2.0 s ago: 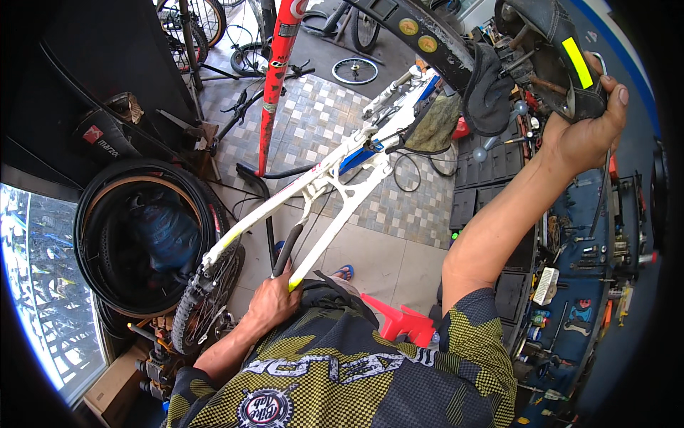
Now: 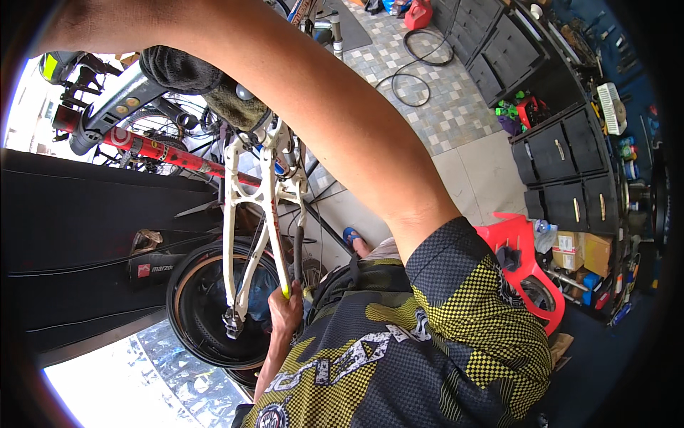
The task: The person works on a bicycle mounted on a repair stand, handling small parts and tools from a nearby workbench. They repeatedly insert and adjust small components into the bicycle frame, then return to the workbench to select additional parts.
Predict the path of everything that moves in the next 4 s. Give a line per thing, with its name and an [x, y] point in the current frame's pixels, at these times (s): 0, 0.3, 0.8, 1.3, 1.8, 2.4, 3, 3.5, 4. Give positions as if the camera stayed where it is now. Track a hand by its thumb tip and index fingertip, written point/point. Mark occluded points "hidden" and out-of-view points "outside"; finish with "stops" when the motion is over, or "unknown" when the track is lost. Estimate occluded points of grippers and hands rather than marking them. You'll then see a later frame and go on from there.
long L-shaped hex key: hidden hidden hidden [453, 86] hidden hidden [588, 119] [617, 159] [612, 154]
left hand: [296, 281]/[294, 299] [297, 280]/[295, 298] [299, 280]/[297, 297] [312, 249]/[296, 239] [507, 219]/[510, 197] [544, 146]/[550, 144] [583, 105]/[582, 104] [600, 140]/[600, 138] [600, 137]/[599, 135]

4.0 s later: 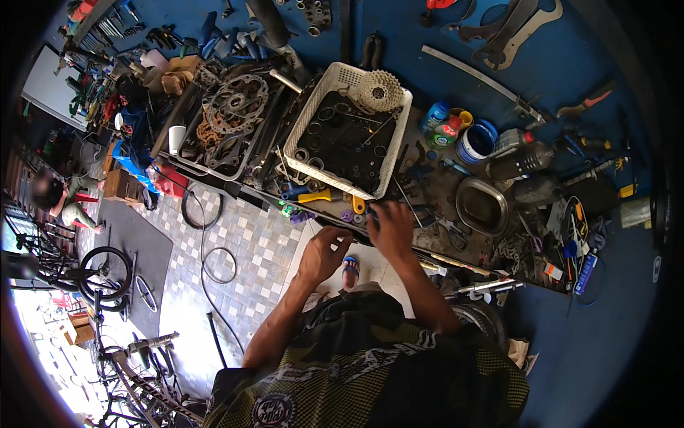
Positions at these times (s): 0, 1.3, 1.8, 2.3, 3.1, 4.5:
long L-shaped hex key: [407, 202] [405, 194] [446, 170] hidden hidden hidden
left hand: [348, 240]/[348, 232] [356, 228]/[352, 226] [363, 227]/[355, 226] [361, 245]/[351, 247] [319, 179]/[310, 175] [248, 344]/[256, 335]
right hand: [373, 217]/[376, 206] [407, 201]/[411, 196] [445, 182]/[445, 174] [498, 188]/[482, 172] [402, 185]/[410, 180] [381, 162]/[393, 146]

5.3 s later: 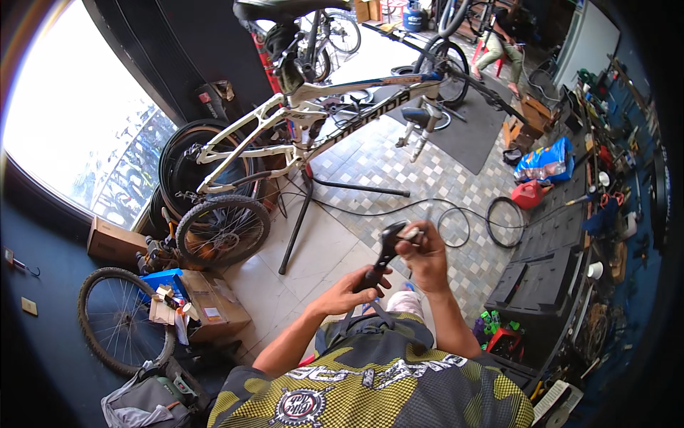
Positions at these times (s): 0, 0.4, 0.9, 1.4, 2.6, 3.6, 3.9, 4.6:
black adjustable wrench: [382, 260] [298, 222] [218, 148] [243, 90] [284, 107] [319, 116] [322, 115] [318, 107]
small silver hex tool: [411, 236] [357, 156] [336, 141] [333, 141] hidden hidden [357, 179] hidden
left hand: [373, 288]/[389, 275] [309, 226]/[313, 216] [226, 142]/[229, 141] [249, 94]/[250, 98] [287, 108]/[290, 110] [319, 117]/[319, 119] [323, 117]/[321, 121] [320, 116]/[323, 115]
right hand: [402, 243]/[409, 232] [358, 164]/[354, 168] [336, 139]/[335, 146] [331, 141]/[333, 143] [344, 145]/[335, 146] [358, 166]/[359, 167] [359, 169]/[359, 168] [337, 144]/[341, 140]

